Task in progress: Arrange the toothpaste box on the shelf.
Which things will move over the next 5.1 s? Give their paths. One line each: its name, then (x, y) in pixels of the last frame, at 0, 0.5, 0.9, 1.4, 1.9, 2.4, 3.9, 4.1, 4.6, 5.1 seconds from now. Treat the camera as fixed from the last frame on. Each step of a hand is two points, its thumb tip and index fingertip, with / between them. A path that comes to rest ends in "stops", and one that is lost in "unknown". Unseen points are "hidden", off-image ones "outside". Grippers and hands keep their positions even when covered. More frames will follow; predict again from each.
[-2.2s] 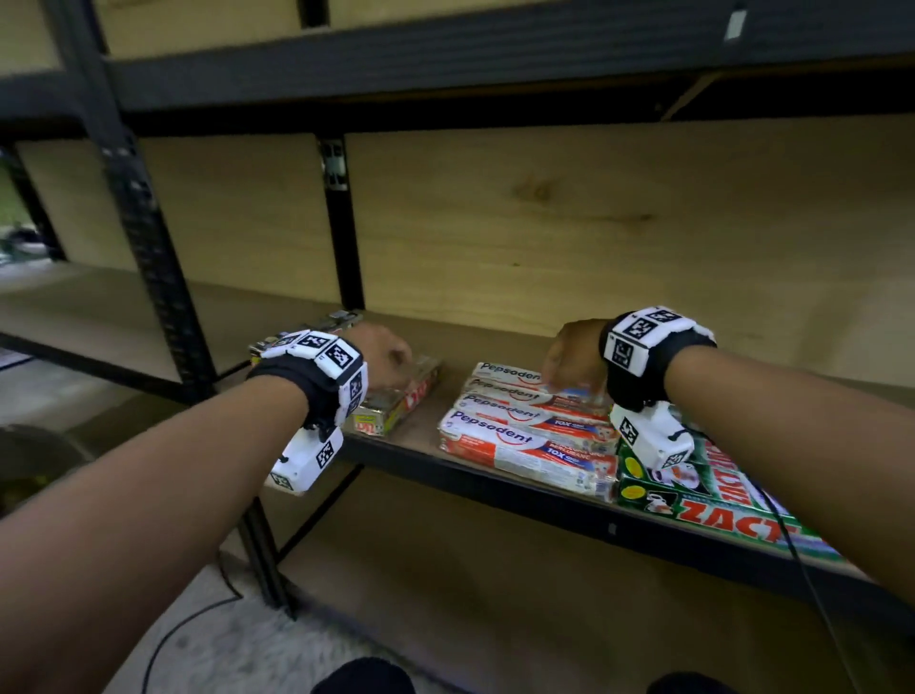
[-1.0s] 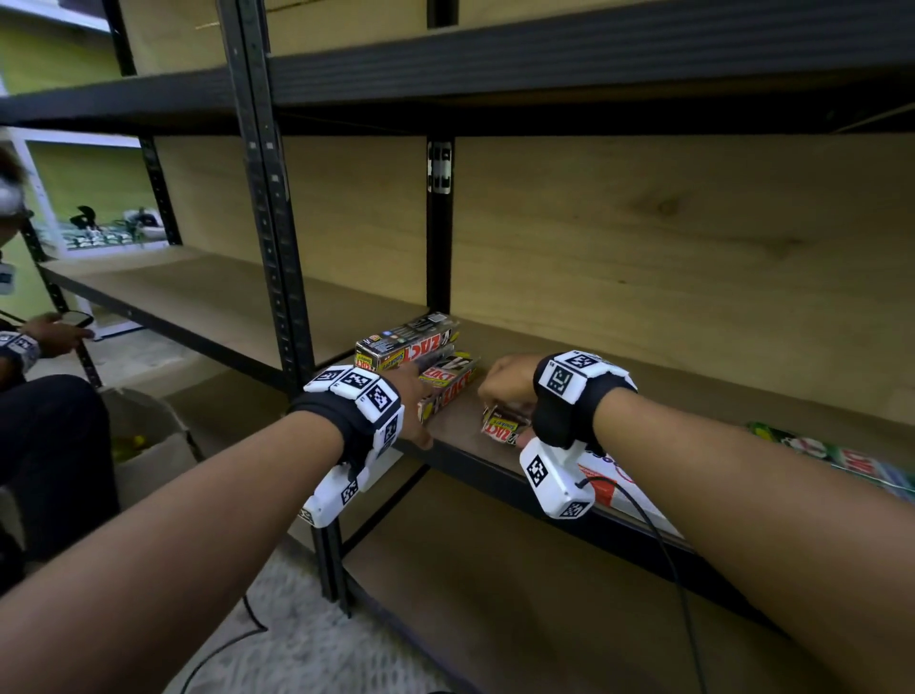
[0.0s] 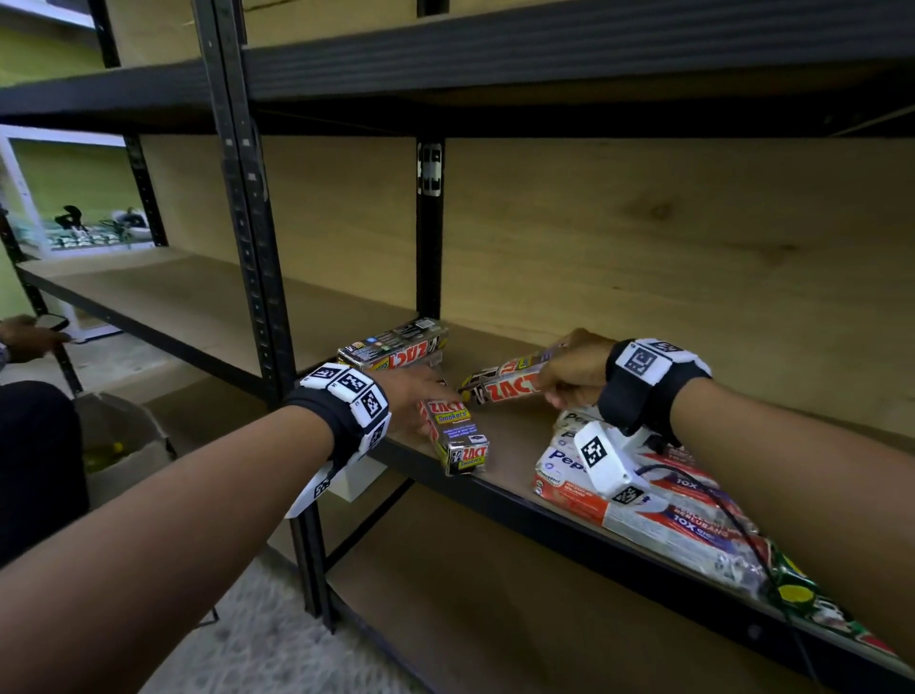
Zact Smokers toothpaste box: (452, 432) (471, 418) (494, 404) (513, 405) (516, 407) (493, 403) stops
Zact Smokers toothpaste box: (393, 343) (393, 343) (393, 343) (393, 343) (393, 343) (409, 343) (468, 316) (471, 379) (477, 424) (480, 424)
left hand: (429, 428)/(460, 396) (431, 409)/(457, 385) (452, 413)/(474, 369) (469, 413)/(486, 370) (485, 417)/(488, 374) (410, 367)/(413, 333) (455, 322)/(412, 288) (442, 370)/(423, 335) (448, 416)/(418, 390) (447, 415)/(431, 375)
right hand: (540, 392)/(536, 383) (510, 398)/(527, 385) (532, 408)/(540, 388) (555, 400)/(537, 377) (555, 384)/(527, 371) (528, 418)/(504, 394) (496, 355)/(484, 306) (499, 404)/(479, 359) (514, 446)/(480, 409) (515, 439)/(491, 402)

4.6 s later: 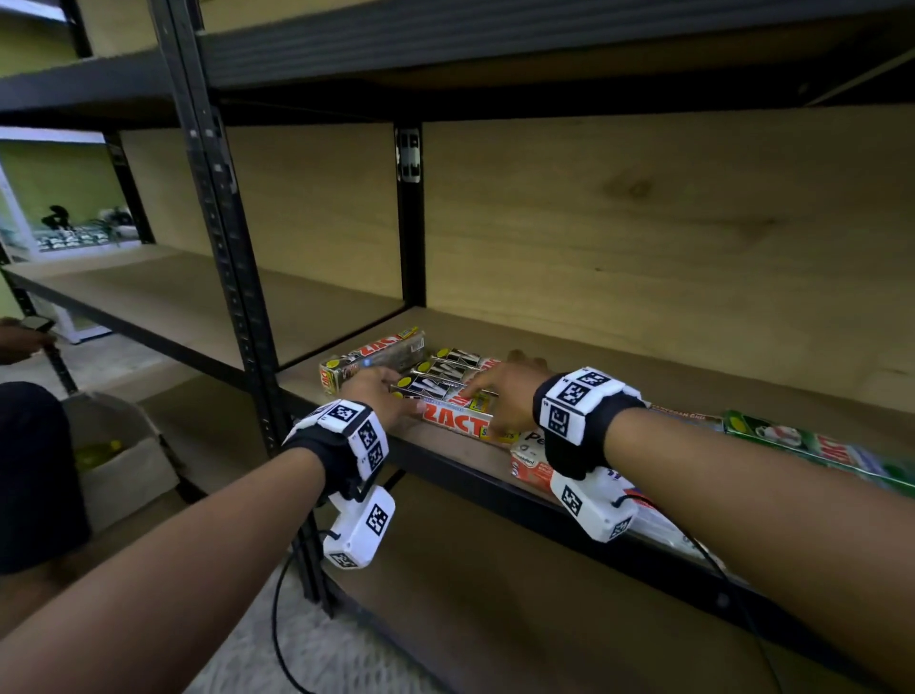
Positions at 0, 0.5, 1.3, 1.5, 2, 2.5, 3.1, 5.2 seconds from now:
Zact Smokers toothpaste box: (373, 359) (373, 359) (370, 354) (376, 311) (446, 248) (505, 278) (422, 354) (447, 437)
left hand: (428, 403)/(399, 378) (428, 402)/(412, 363) (356, 369)/(347, 360) (367, 344)/(354, 336) (436, 320)/(414, 291) (447, 296)/(447, 246) (387, 341)/(413, 300) (423, 419)/(442, 375)
right hand: (491, 430)/(459, 395) (492, 423)/(469, 388) (489, 423)/(466, 395) (478, 376)/(478, 379) (474, 224)/(508, 221) (518, 249)/(494, 232) (463, 418)/(456, 381) (557, 388)/(533, 379)

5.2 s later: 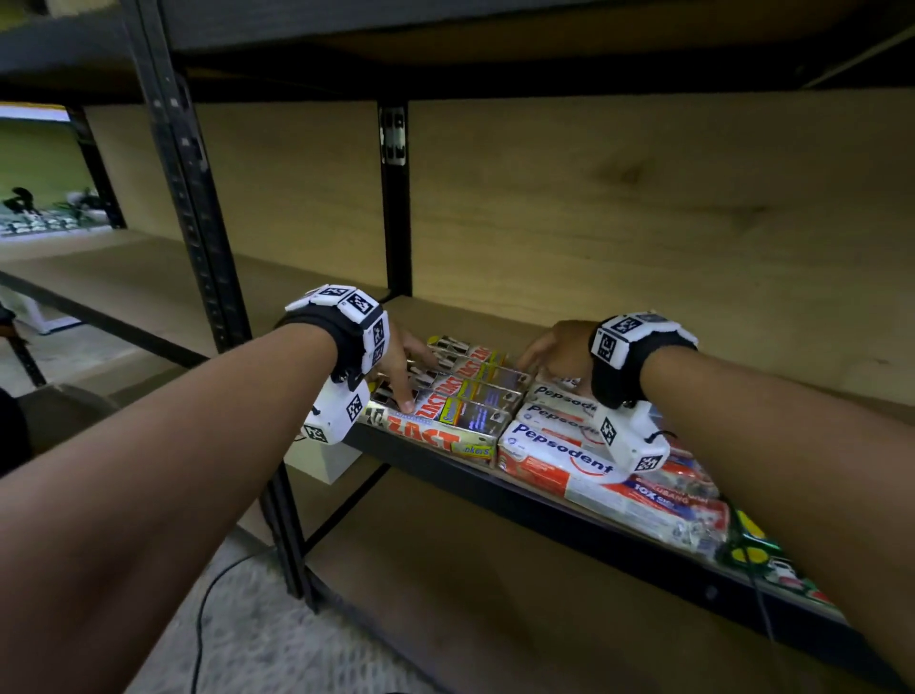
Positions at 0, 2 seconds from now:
Zact Smokers toothpaste box: (433, 429) (463, 336)
left hand: (408, 411)/(428, 366) (709, 489)/(671, 493)
right hand: (546, 378)/(521, 370) (880, 498)/(881, 499)

